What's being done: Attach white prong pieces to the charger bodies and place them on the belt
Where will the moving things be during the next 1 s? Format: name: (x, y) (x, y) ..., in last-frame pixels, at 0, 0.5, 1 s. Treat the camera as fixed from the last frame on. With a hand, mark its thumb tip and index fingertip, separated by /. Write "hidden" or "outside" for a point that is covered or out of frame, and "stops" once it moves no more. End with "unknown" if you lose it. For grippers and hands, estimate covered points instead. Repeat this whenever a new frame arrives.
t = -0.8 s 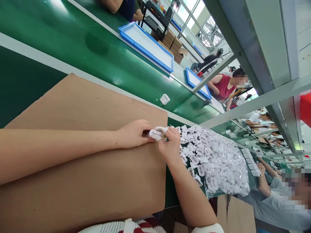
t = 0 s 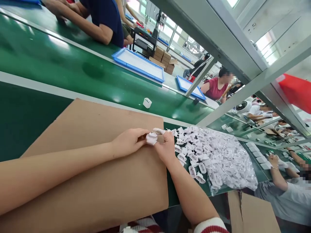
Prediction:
white charger body: (150, 140) (122, 93) (112, 90)
white prong piece: (153, 136) (123, 87) (112, 84)
left hand: (150, 139)/(153, 136) (129, 91)/(119, 89) (146, 108)/(146, 105)
right hand: (154, 136)/(155, 130) (168, 134)/(169, 128) (165, 130)/(165, 128)

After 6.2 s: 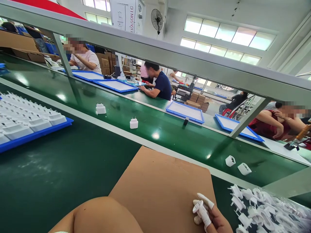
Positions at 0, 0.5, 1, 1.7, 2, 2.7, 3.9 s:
white charger body: (230, 161) (230, 161) (230, 161) (207, 149) (201, 176) (194, 206) (200, 180)
white prong piece: hidden hidden (204, 206) (229, 205) (224, 204) (202, 207) (204, 179)

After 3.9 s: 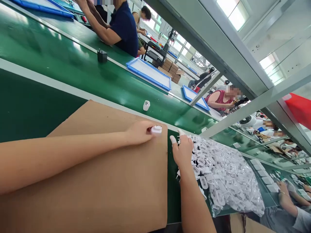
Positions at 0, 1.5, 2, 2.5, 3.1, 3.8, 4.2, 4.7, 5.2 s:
white charger body: (155, 131) (177, 144) (176, 155) (176, 152) (155, 108) (139, 94) stops
white prong piece: (158, 129) (184, 133) (183, 142) (183, 138) (158, 104) (140, 88) stops
white charger body: (146, 106) (146, 106) (146, 106) (146, 106) (146, 106) (151, 124) (154, 137) (155, 142) (151, 144)
white prong piece: hidden hidden hidden hidden (182, 139) (175, 139) (170, 140) (163, 142) (161, 142)
left hand: (157, 135)/(155, 133) (164, 143)/(182, 134) (160, 150)/(183, 143) (159, 151)/(180, 143) (152, 112)/(148, 104) unknown
right hand: (172, 139)/(175, 133) (175, 150)/(188, 137) (176, 160)/(190, 145) (170, 159)/(182, 146) (181, 146)/(181, 140) (173, 138)/(175, 135) (169, 140)/(171, 138) (161, 143)/(164, 138) (161, 142)/(162, 138)

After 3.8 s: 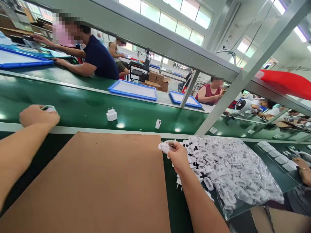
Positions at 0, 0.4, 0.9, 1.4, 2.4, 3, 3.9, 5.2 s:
white charger body: (134, 141) (139, 153) (141, 157) (137, 161) (129, 163) (135, 164) (140, 166) (128, 170)
white prong piece: (164, 148) (158, 150) (152, 154) (151, 155) (142, 161) (145, 158) (144, 160) (144, 167)
white charger body: (158, 124) (158, 124) (158, 124) (158, 124) (158, 124) (158, 124) (104, 124) (112, 151)
right hand: (160, 148)/(164, 144) (156, 151)/(159, 148) (150, 157)/(152, 150) (150, 155)/(151, 151) (152, 162)/(146, 168) (145, 163)/(149, 147) (145, 168)/(140, 159) (139, 174)/(140, 167)

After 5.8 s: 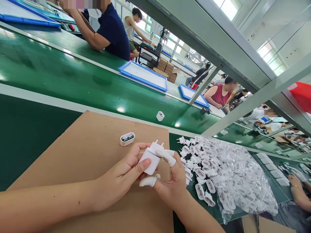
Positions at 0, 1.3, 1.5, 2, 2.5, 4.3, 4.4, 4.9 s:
white charger body: (149, 161) (159, 181) (163, 170) (144, 166) (149, 174) (52, 89) stops
white prong piece: (156, 150) (168, 161) (172, 154) (157, 162) (158, 172) (47, 83) stops
white charger body: (160, 116) (160, 116) (160, 116) (160, 116) (160, 116) hidden (125, 113) (150, 166)
white prong piece: hidden hidden hidden hidden hidden (198, 156) (195, 155) (166, 154)
left hand: (149, 157)/(155, 149) (142, 188)/(160, 166) (152, 172)/(162, 146) (142, 168)/(156, 150) (142, 173)/(161, 168) unknown
right hand: (146, 174)/(157, 153) (162, 191)/(169, 168) (163, 177)/(173, 159) (154, 169)/(162, 154) (148, 178)/(154, 172) (175, 146)/(171, 142) (174, 146)/(171, 143) (162, 152)/(165, 149)

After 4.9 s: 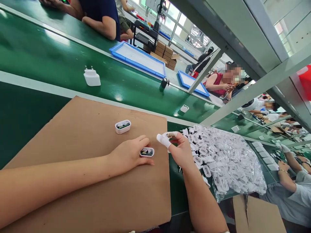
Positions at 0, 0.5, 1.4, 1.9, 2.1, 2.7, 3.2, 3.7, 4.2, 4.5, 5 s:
white charger body: (147, 152) (135, 144) (129, 147) (145, 139) (144, 96) (133, 89) stops
white prong piece: (162, 138) (135, 141) (136, 145) (147, 136) (146, 92) (133, 83) stops
white charger body: (185, 109) (185, 109) (185, 109) (185, 109) (185, 109) (185, 109) (154, 125) (153, 142) (151, 147) (154, 148) (150, 148)
white prong piece: hidden hidden hidden hidden (183, 136) (179, 132) (178, 130) (163, 138) (164, 138) (161, 140) (151, 146)
left hand: (156, 159)/(146, 151) (152, 152)/(145, 151) (152, 152)/(143, 152) (154, 138)/(152, 132) (147, 103)/(143, 95) (154, 106)/(153, 89) (159, 126)/(159, 123) (156, 149)/(156, 142) (149, 157)/(156, 143) (156, 155)/(153, 146) (155, 153)/(148, 150)
right hand: (160, 139)/(162, 136) (154, 147)/(148, 142) (161, 149)/(156, 153) (178, 135)/(178, 128) (186, 140)/(184, 135) (176, 134)/(180, 127) (175, 130)/(177, 128) (162, 138)/(163, 134) (162, 136)/(163, 133) (162, 140)/(160, 135) (159, 148)/(150, 146)

